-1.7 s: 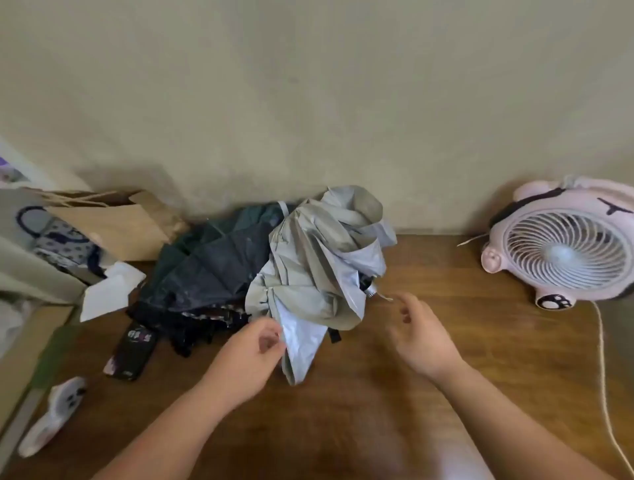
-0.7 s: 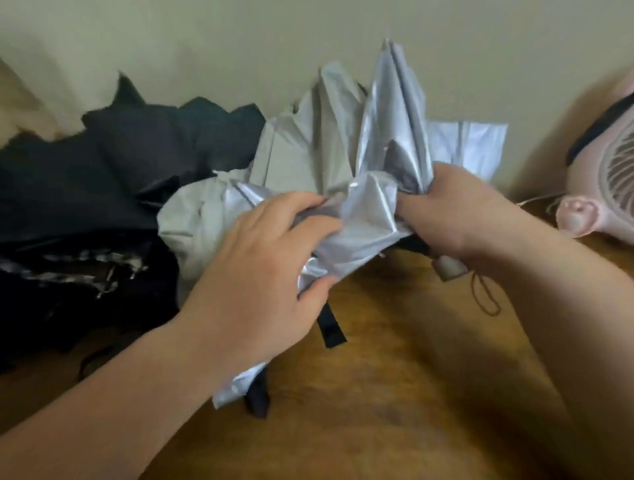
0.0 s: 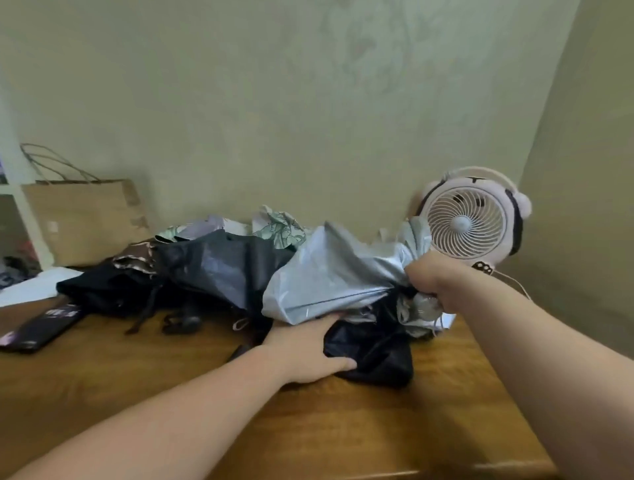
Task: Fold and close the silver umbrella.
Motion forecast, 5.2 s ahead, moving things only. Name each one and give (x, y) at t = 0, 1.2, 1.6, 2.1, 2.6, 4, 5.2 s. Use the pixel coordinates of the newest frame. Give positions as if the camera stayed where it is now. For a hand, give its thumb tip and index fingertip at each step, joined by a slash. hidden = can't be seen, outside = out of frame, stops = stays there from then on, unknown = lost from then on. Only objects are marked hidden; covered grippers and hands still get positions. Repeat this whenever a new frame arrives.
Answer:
silver folding umbrella: (342, 275) (362, 227) (319, 248) (181, 236) (204, 266) (244, 273) (269, 264)
black folding umbrella: (369, 346) (359, 295) (309, 318) (309, 318) (343, 289) (362, 299) (362, 299)
left hand: (354, 358)/(341, 304) (353, 298)/(340, 279) (344, 251)/(346, 257) (174, 238)/(200, 240) (208, 276)/(202, 264) (245, 268)/(237, 269) (204, 189)/(192, 188)
right hand: (415, 271)/(416, 278) (412, 238)/(416, 238) (345, 274)/(344, 251) (294, 290)/(306, 278) (294, 291)/(320, 279) (263, 301)/(293, 285) (365, 229)/(362, 236)

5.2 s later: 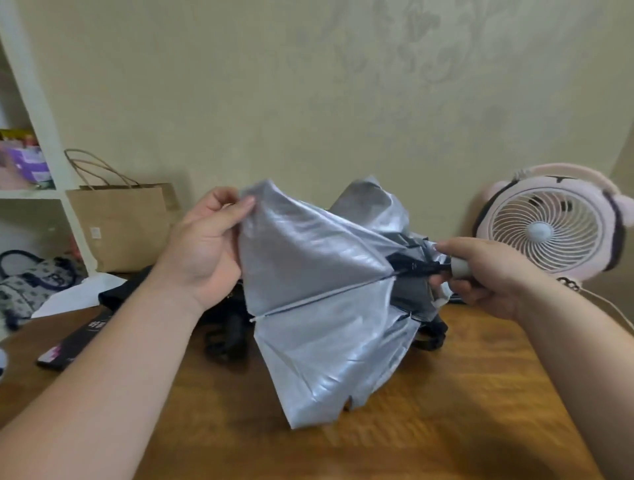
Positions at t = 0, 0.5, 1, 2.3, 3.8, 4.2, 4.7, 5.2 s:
silver folding umbrella: (332, 292) (347, 305) (391, 367) (427, 385) (403, 356) (372, 337) (397, 335) (385, 326)
left hand: (256, 201)/(243, 201) (243, 246)/(236, 191) (397, 288)/(353, 237) (471, 300)/(447, 278) (427, 270)/(423, 261) (401, 276)/(378, 239) (423, 299)/(415, 272) (416, 269)/(387, 267)
right hand: (437, 244)/(431, 251) (417, 267)/(431, 267) (360, 239)/(395, 232) (486, 405)/(495, 321) (416, 276)/(400, 270) (392, 268)/(381, 260) (390, 274)/(395, 273) (393, 256)/(393, 246)

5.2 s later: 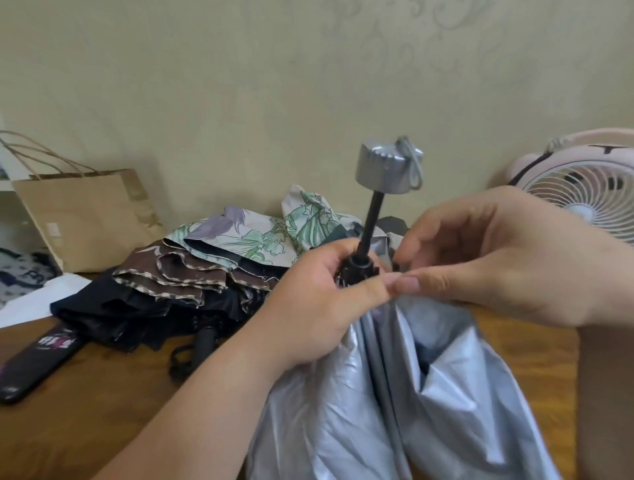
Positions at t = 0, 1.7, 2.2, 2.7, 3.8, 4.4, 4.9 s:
silver folding umbrella: (381, 381) (354, 370) (359, 381) (371, 330) (424, 246) (427, 293) (411, 324)
left hand: (427, 290)/(386, 285) (386, 283)/(379, 277) (399, 279)/(368, 243) (289, 309)/(291, 216) (357, 342)/(321, 256) (376, 255)/(380, 193) unknown
right hand: (391, 280)/(393, 258) (433, 96)/(447, 84) unknown

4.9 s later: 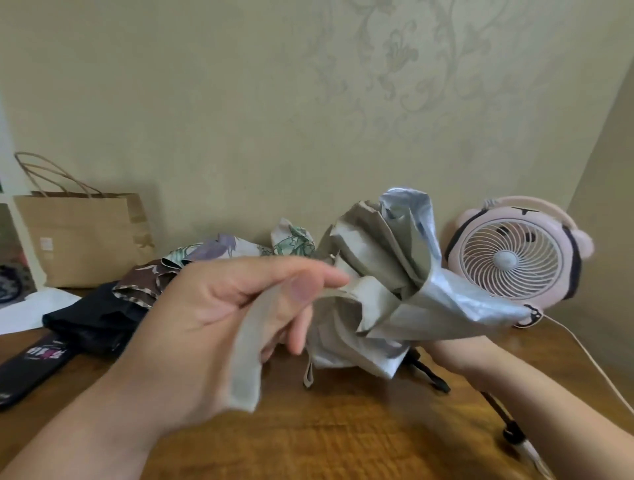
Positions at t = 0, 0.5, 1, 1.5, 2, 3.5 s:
silver folding umbrella: (379, 330) (365, 356) (327, 374) (324, 381) (324, 375) (316, 396)

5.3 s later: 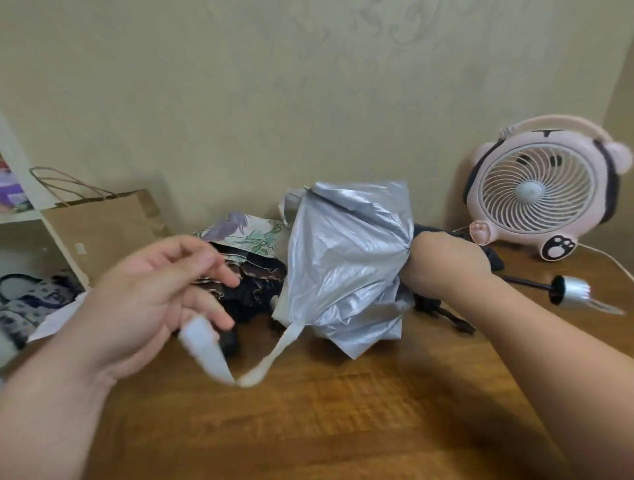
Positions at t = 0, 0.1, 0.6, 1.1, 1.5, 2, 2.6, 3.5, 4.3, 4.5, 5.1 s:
silver folding umbrella: (347, 267) (347, 257) (342, 280) (340, 274) (347, 270) (364, 191) (344, 323) (353, 330) (348, 347) (348, 343) (340, 342)
left hand: (212, 262)/(223, 267) (231, 291)/(231, 291) (349, 289)/(353, 275) (362, 295)/(347, 326) (360, 298)/(346, 293) (331, 236)/(340, 224) (288, 281)/(287, 282) outside (337, 296)/(327, 297) (342, 302)/(325, 303) (342, 427)/(311, 459)
right hand: (399, 258)/(414, 266) (401, 252)/(411, 261) (401, 316)/(400, 307) (364, 274)/(407, 303) (376, 248)/(400, 300) (406, 226)/(421, 244) (397, 333)/(408, 340) (387, 328)/(402, 335) (399, 388)/(394, 324) (421, 339)/(400, 303) (336, 357)/(327, 314)

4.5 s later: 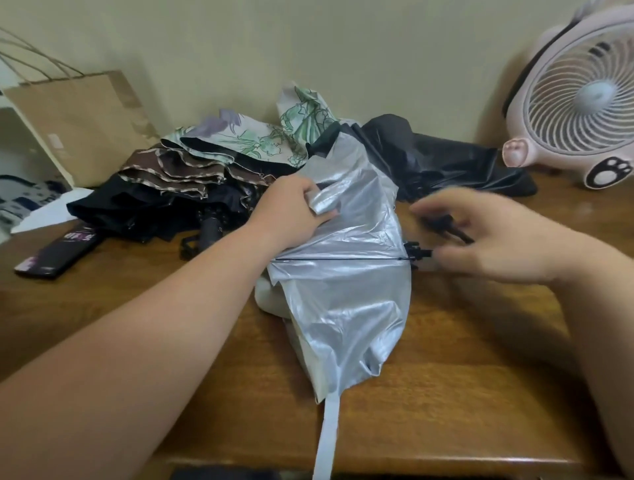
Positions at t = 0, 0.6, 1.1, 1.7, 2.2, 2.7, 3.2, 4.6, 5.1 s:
silver folding umbrella: (342, 255) (332, 251) (325, 261) (340, 254) (340, 254) (343, 267) (341, 274) (342, 260) (339, 277)
left hand: (340, 210)/(319, 209) (313, 321)/(280, 356) (323, 336)/(312, 342) (334, 340)/(322, 327) (299, 320)/(298, 308) (312, 346)/(298, 306) (288, 352)/(293, 331) (328, 379)/(329, 250) (295, 372)/(264, 257)
right hand: (426, 251)/(407, 210) (326, 266)/(320, 222) (346, 259)/(351, 220) (387, 326)/(396, 274) (388, 314)/(394, 270) (386, 337)/(377, 326) (397, 353)/(378, 312) (412, 312)/(389, 266) (417, 338)/(381, 325)

